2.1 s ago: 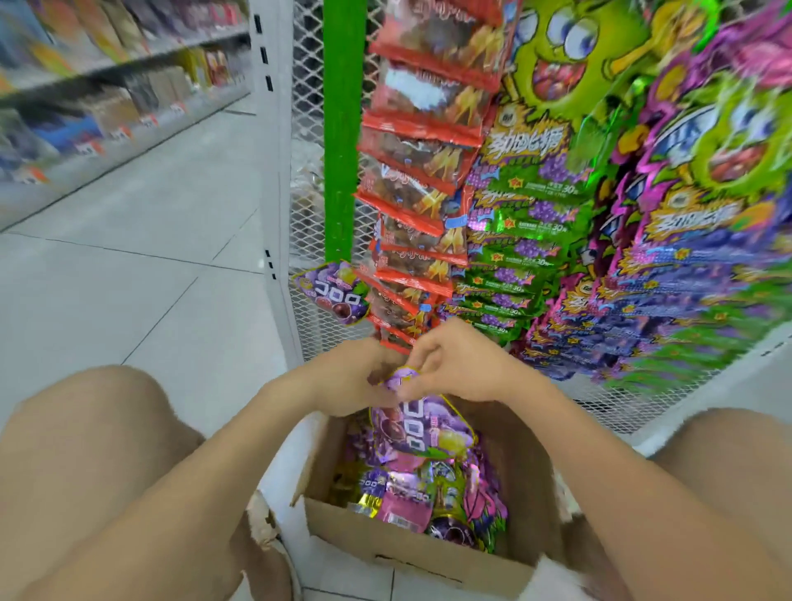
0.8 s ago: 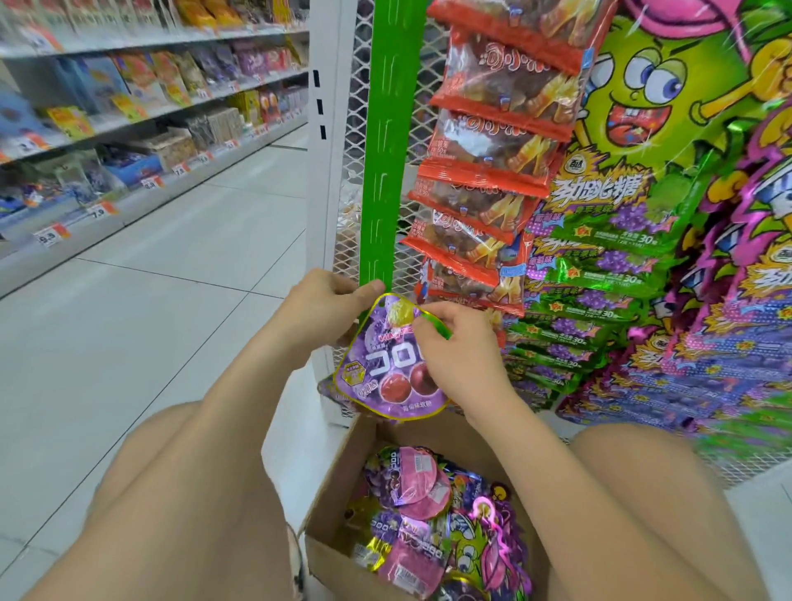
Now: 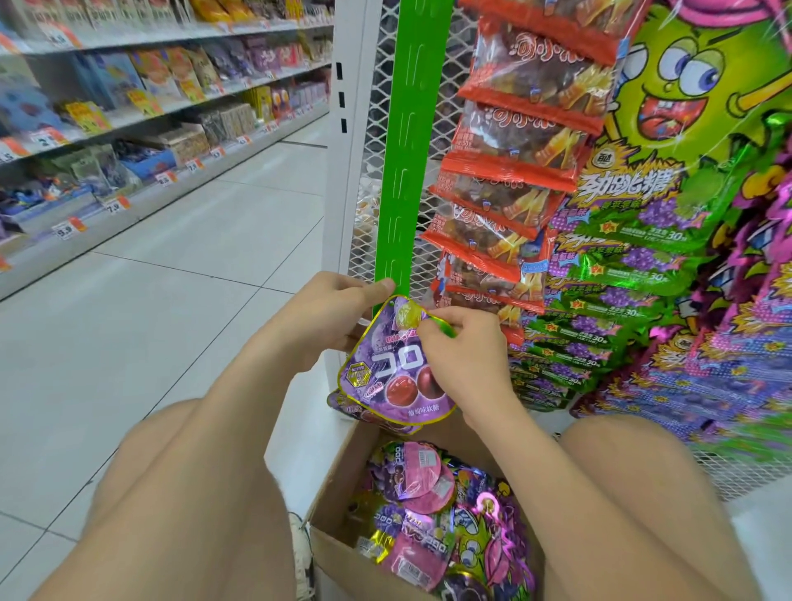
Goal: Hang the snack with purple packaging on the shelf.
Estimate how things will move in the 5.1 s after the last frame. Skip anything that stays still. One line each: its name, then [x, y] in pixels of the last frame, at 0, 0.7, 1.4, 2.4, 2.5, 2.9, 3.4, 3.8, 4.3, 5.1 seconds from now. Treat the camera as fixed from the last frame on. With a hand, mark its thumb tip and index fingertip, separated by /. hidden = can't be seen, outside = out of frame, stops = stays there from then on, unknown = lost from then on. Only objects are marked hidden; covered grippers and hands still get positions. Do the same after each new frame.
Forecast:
purple grape gummy pouch: [396, 366] [395, 362] [397, 372] [396, 383] [394, 376] [411, 328] [397, 332] stops
purple grape gummy pouch: hidden hidden hidden hidden hidden hidden outside outside outside [473, 449]
left hand: [395, 283]/[393, 311] [401, 281]/[397, 315] [404, 282]/[401, 310] [402, 286]/[394, 314] [402, 297]/[390, 325] [398, 385]/[408, 357] outside/[400, 579] outside [429, 557]/[410, 564] [460, 427]/[443, 410]
right hand: [429, 324]/[425, 334] [428, 306]/[428, 329] [413, 304]/[427, 345] [410, 319]/[427, 356] [412, 325]/[429, 367] [458, 419]/[470, 423] [471, 592]/[478, 575] [474, 595]/[477, 597] outside/[484, 600] [495, 448]/[491, 424]

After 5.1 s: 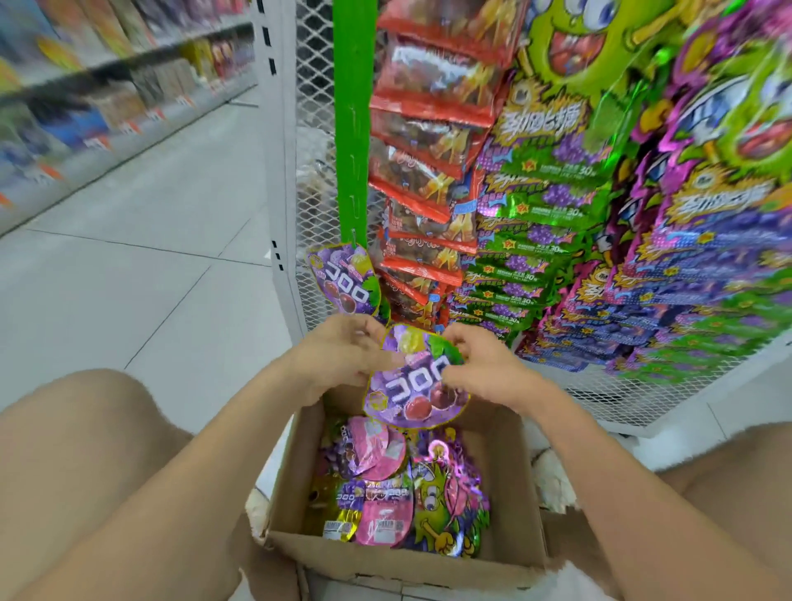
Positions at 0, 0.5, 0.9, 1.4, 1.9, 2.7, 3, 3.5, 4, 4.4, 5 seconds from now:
purple grape gummy pouch: [416, 378] [393, 281] [351, 258] [353, 268] [361, 279] stops
purple grape gummy pouch: hidden hidden hidden hidden hidden hidden hidden [390, 429] [407, 360] [379, 284] [356, 239]
left hand: [405, 361]/[390, 349] [346, 234]/[335, 184] [334, 197]/[340, 221] [344, 207]/[353, 222] [338, 231]/[347, 228] [378, 451]/[377, 455] [357, 463]/[356, 466] [413, 388]/[395, 415] [374, 346]/[386, 350] [325, 194]/[320, 149] [339, 165]/[349, 191]
right hand: [438, 379]/[436, 359] [390, 262]/[419, 272] [361, 216]/[375, 250] [376, 220]/[390, 255] [377, 250]/[393, 286] [430, 489]/[434, 484] [405, 507]/[412, 503] [400, 429]/[404, 425] [411, 336]/[428, 341] [385, 248]/[416, 278] [370, 176]/[392, 223]

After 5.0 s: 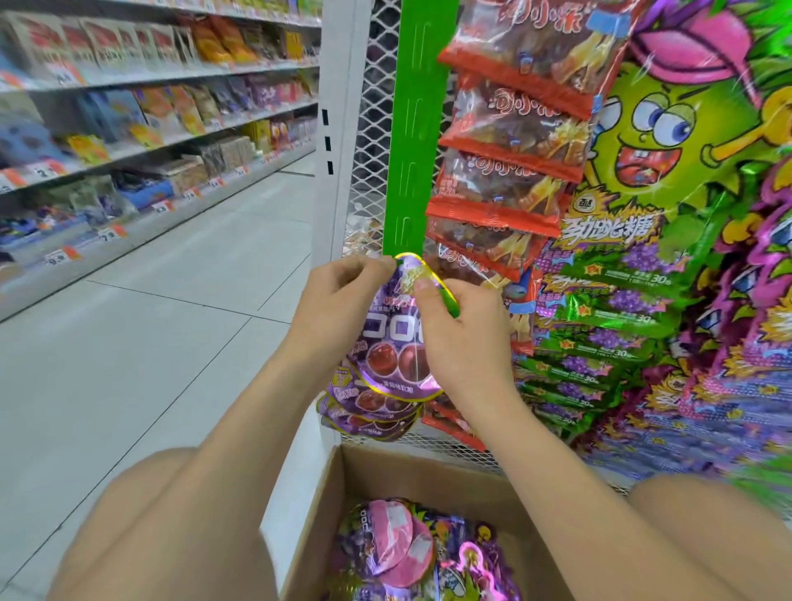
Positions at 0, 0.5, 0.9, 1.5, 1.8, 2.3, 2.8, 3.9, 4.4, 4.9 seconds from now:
purple grape gummy pouch: [400, 330] [397, 352] [397, 330] [383, 317] stops
blue and pink monster candy bag: [470, 576] [470, 576] [470, 576] [470, 576] [485, 600] outside [560, 600] outside outside outside
left hand: [390, 264]/[398, 288] [386, 268]/[399, 281] [375, 339]/[371, 302] [438, 561]/[437, 568] [422, 555]/[421, 569] [468, 534]/[458, 491] [503, 455]/[496, 448] outside outside outside
right hand: [422, 277]/[444, 327] [422, 297]/[445, 348] [426, 391]/[465, 418] outside outside [476, 508]/[462, 504] [542, 442]/[524, 443] outside outside outside

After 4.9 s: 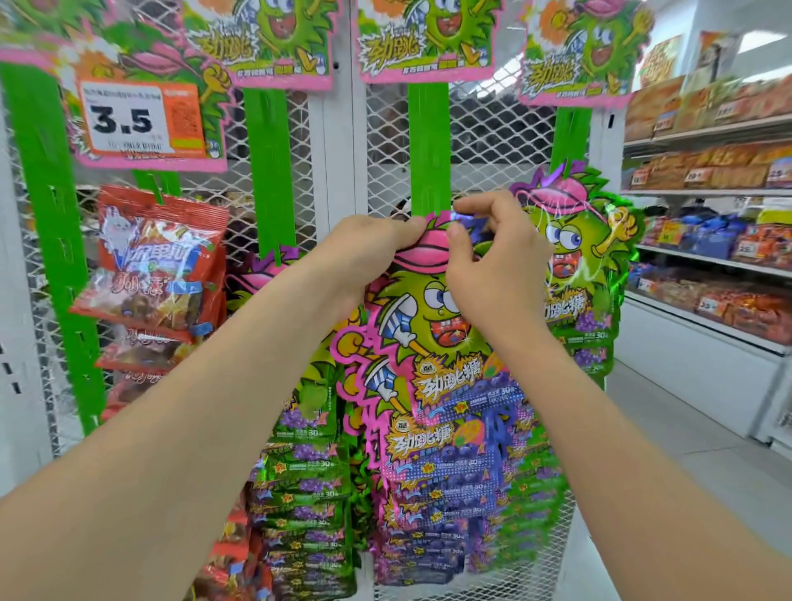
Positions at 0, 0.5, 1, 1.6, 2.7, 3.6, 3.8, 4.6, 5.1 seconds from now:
blue and pink monster candy bag: [441, 322] [421, 340] [444, 338] stops
green and purple monster candy bag: outside outside outside outside outside [315, 319] [326, 309] [310, 302] [307, 281]
left hand: [430, 227]/[427, 248] [405, 261]/[414, 238] outside outside outside [250, 240]/[262, 208] [250, 227]/[264, 202] [284, 178]/[284, 198] [273, 134]/[261, 190]
right hand: [453, 226]/[456, 209] [449, 271]/[460, 244] outside outside outside [314, 223]/[314, 225] [321, 208]/[321, 197] [305, 201]/[295, 188] [317, 176]/[308, 143]

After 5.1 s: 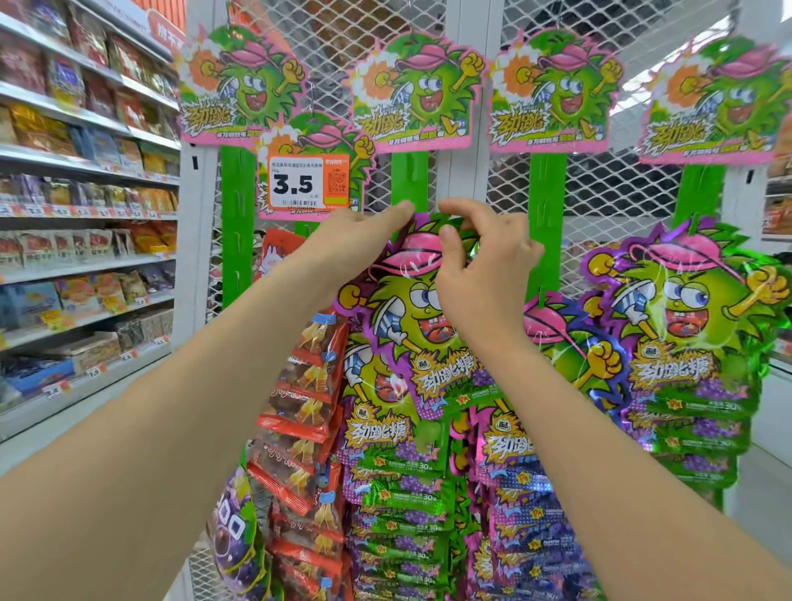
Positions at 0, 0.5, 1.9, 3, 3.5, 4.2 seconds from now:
green and purple monster candy bag: [427, 322] [423, 329] hidden hidden [390, 390] [390, 390]
green and purple monster candy bag: hidden hidden outside outside outside [445, 343]
left hand: [411, 196]/[389, 239] [428, 224]/[412, 237] outside outside [389, 598]/outside [398, 255]/[389, 219]
right hand: [445, 232]/[441, 203] [444, 234]/[438, 213] outside outside outside [453, 251]/[457, 248]

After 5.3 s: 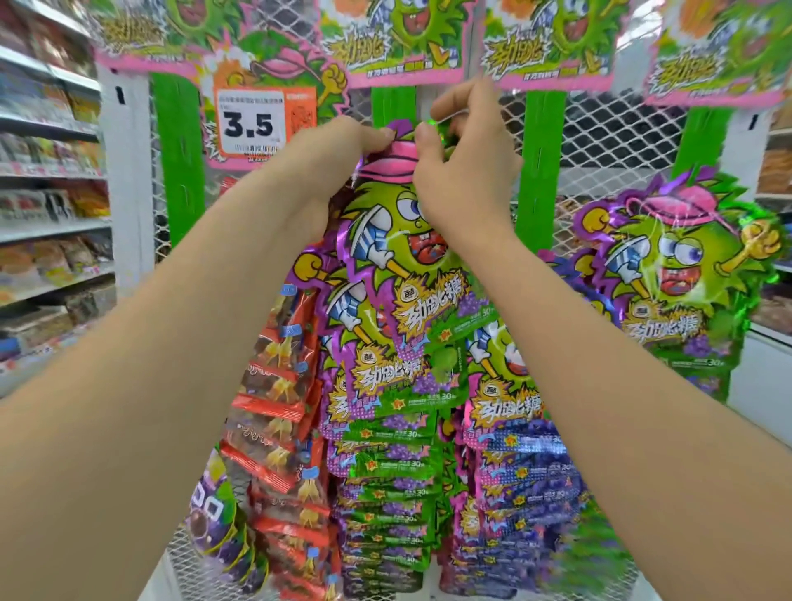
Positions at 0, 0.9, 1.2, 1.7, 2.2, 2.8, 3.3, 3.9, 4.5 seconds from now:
green and purple monster candy bag: [418, 245] [385, 267] stops
blue and pink monster candy bag: outside outside outside outside outside outside outside outside [562, 308]
left hand: [406, 135]/[383, 152] outside outside outside outside outside outside [427, 544]/[418, 567] [515, 229]/[520, 182]
right hand: [426, 131]/[439, 114] outside outside outside outside outside outside [469, 536]/[473, 562] [591, 199]/[578, 200]

